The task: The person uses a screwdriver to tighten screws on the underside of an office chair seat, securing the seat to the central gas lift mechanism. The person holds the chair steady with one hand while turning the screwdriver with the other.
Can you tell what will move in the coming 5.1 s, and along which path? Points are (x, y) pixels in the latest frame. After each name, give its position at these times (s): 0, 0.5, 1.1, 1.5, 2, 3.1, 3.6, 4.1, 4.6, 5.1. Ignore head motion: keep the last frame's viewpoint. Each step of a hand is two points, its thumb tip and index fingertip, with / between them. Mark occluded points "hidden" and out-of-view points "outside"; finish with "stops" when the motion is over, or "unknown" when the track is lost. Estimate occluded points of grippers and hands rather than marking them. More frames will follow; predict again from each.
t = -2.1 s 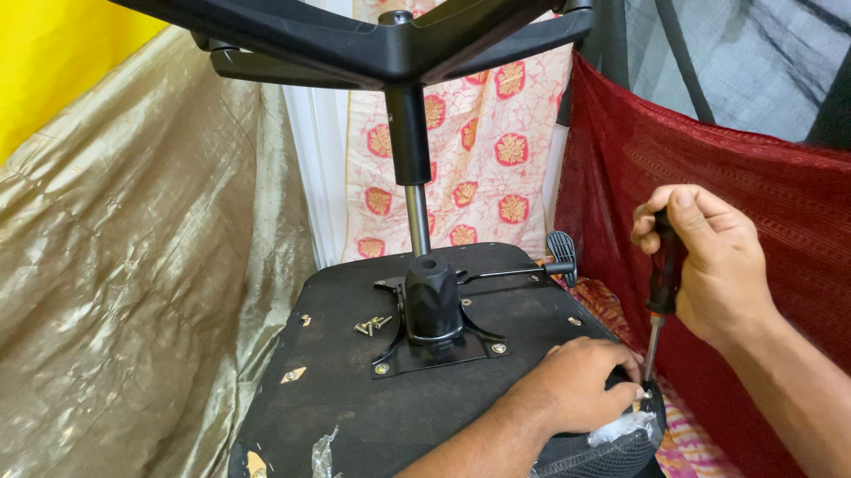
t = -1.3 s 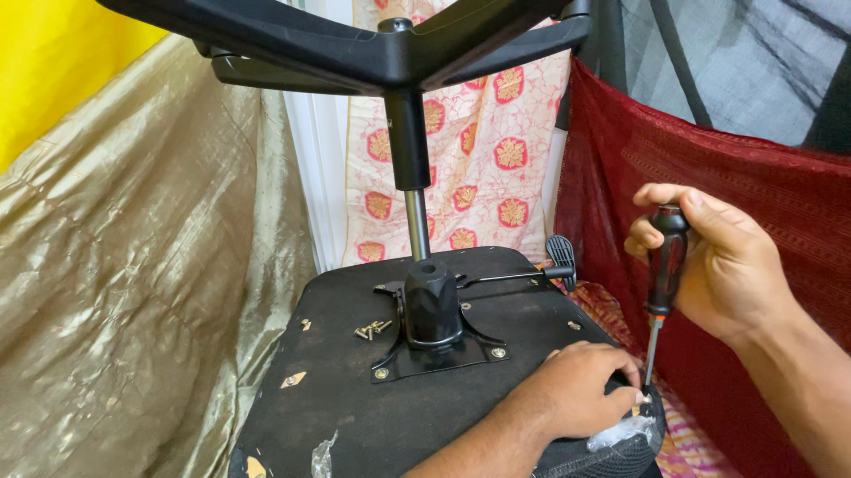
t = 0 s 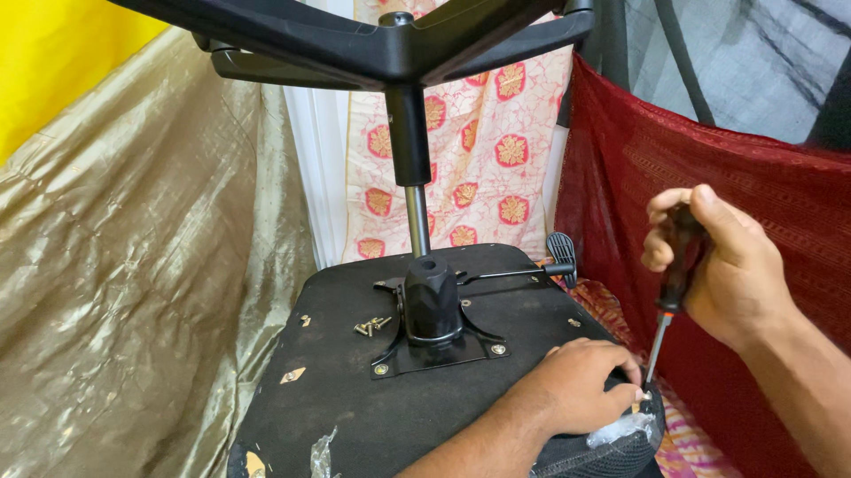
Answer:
black and red screwdriver: (672, 288) (655, 290) (665, 293) (659, 291) (653, 292) (668, 301) (661, 294) (674, 292) stops
left hand: (635, 393)/(632, 385) (638, 396)/(634, 384) (644, 404)/(633, 385) (643, 400)/(632, 382) (646, 403)/(631, 388) (637, 393)/(639, 378) (650, 377)/(649, 364) stops
right hand: (704, 191)/(661, 205) (673, 207)/(651, 204) (671, 214)/(663, 211) (663, 214)/(656, 204) (676, 206)/(657, 205) (702, 220)/(701, 219) (689, 226)/(680, 228) (649, 232)/(668, 204) (676, 243)/(681, 205) (710, 242)/(675, 214)

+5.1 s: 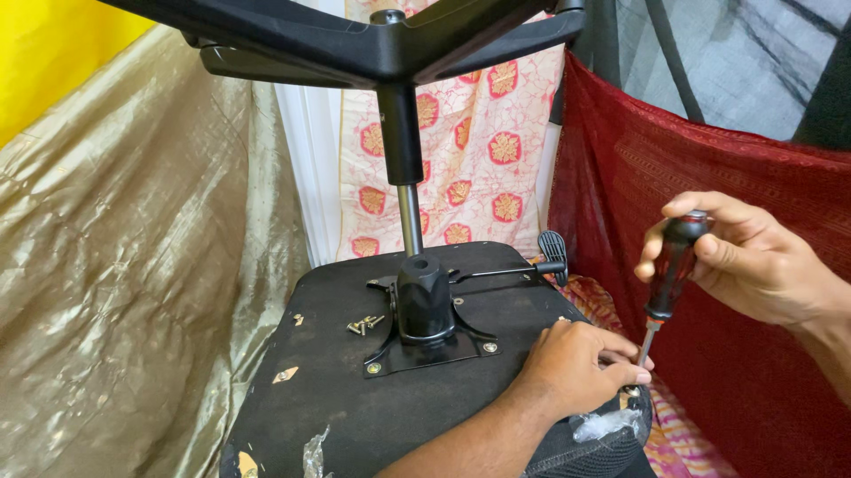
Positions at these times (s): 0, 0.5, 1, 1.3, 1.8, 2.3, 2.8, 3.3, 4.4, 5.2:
black and red screwdriver: (666, 289) (655, 289) (646, 285) (650, 291) (643, 285) (645, 287) (648, 293) (642, 289) (655, 292) (678, 301)
left hand: (642, 377)/(642, 363) (640, 376)/(641, 365) (661, 401)/(653, 373) (665, 403)/(657, 389) (661, 395)/(644, 381) (658, 394)/(637, 373) (661, 396)/(643, 381) (663, 397)/(641, 379) (661, 394)/(646, 382) (665, 400)/(653, 388)
right hand: (700, 242)/(666, 214) (640, 243)/(644, 209) (674, 214)/(640, 201) (647, 207)/(640, 203) (675, 200)/(641, 202) (643, 210)/(644, 199) (672, 206)/(654, 205) (653, 211)/(641, 194) (698, 206)/(668, 208) (741, 227)/(717, 238)

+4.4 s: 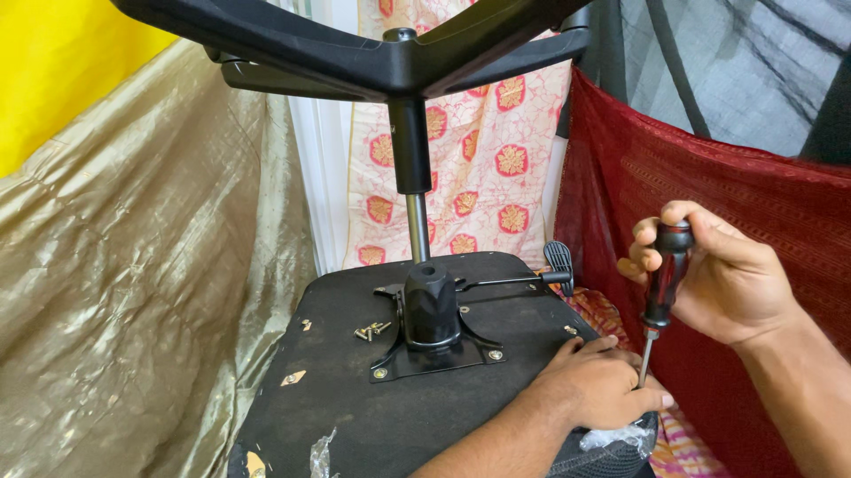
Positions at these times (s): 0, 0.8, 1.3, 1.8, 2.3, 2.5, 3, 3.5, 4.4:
black and red screwdriver: (660, 300) (682, 309) (648, 302) (659, 297) (651, 296) (652, 296) (657, 301) (655, 300) (646, 297)
right hand: (702, 216)/(671, 217) (744, 237)/(720, 247) (656, 222)/(640, 212) (677, 210)/(661, 215) (681, 208)/(653, 211) (682, 208)/(659, 214) (690, 217)/(668, 224) (671, 226)/(659, 215) (668, 212)/(638, 209)

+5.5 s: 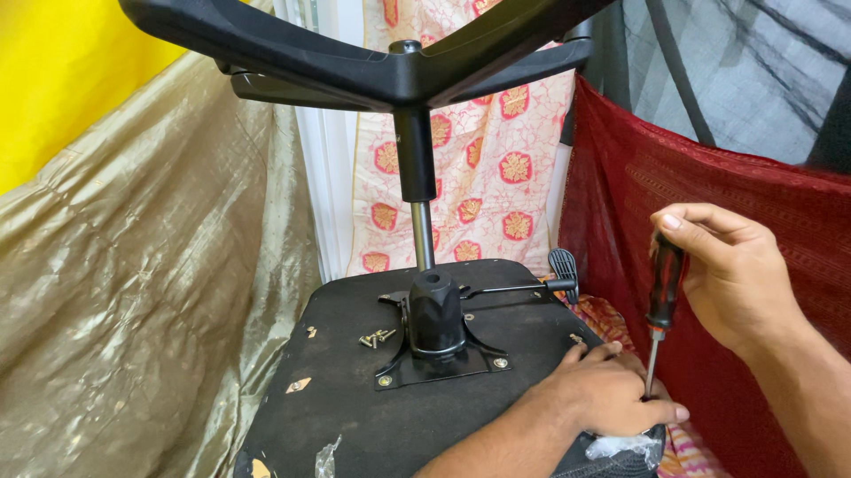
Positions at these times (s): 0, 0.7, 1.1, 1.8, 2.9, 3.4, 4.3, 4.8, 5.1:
black and red screwdriver: (662, 308) (658, 302) (661, 304) (662, 307) (657, 301) (654, 301) (642, 299) (663, 305) (662, 305)
left hand: (681, 420)/(668, 409) (672, 416)/(663, 406) (671, 412)/(639, 394) (673, 415)/(637, 391) (670, 413)/(642, 399) (671, 413)/(654, 401) (670, 412)/(640, 392) (673, 416)/(645, 400) (673, 416)/(650, 400)
right hand: (670, 224)/(662, 219) (689, 213)/(666, 216) (690, 220)/(673, 219) (678, 215)/(663, 223) (681, 210)/(657, 216) (675, 214)/(657, 215) (653, 227)/(634, 207) (669, 218)/(661, 216) (678, 218)/(663, 217)

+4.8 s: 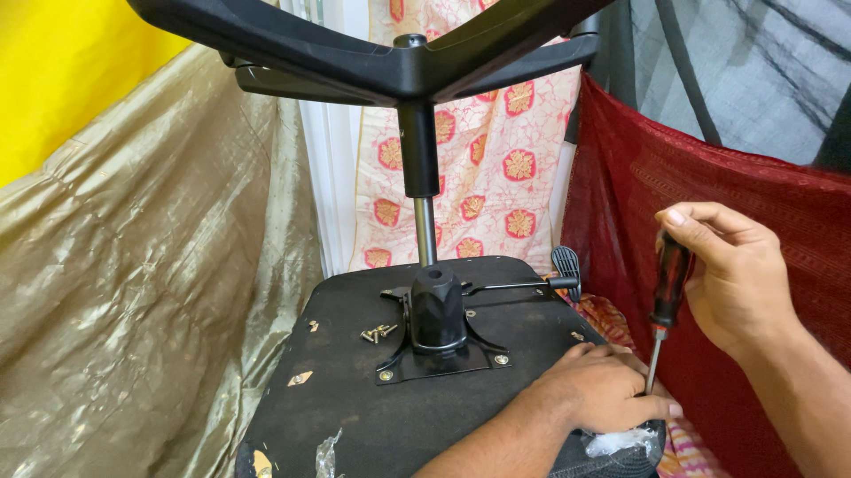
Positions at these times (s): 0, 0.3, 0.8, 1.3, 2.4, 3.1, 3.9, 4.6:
right hand: (674, 218)/(666, 217) (683, 218)/(667, 217) (698, 207)/(671, 217) (692, 212)/(671, 213) (711, 215)/(690, 216) (676, 224)/(673, 216) (684, 221)/(684, 222) (675, 227)/(678, 219)

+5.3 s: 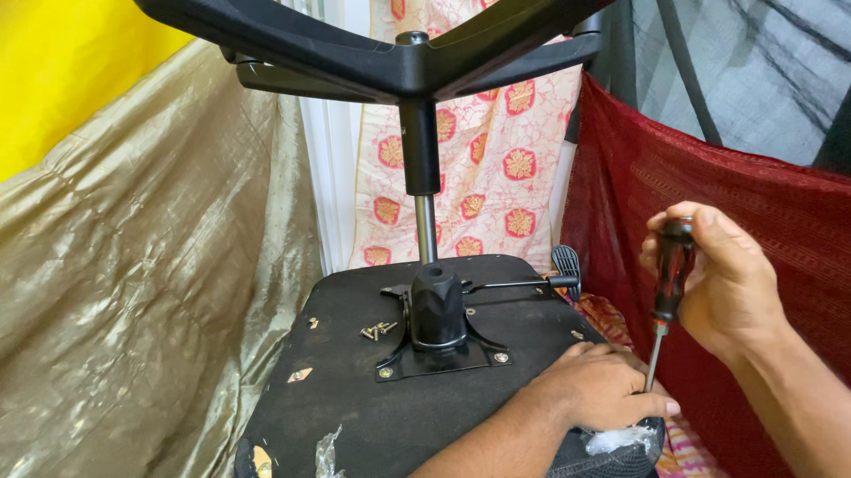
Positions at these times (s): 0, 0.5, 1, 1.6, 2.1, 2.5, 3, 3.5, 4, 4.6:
right hand: (698, 215)/(678, 215) (699, 219)/(679, 218) (671, 221)/(665, 220) (737, 210)/(713, 232) (697, 218)/(678, 220) (712, 208)/(681, 220) (711, 204)/(688, 215) (697, 212)/(682, 218) (723, 202)/(698, 223) (715, 209)/(689, 215)

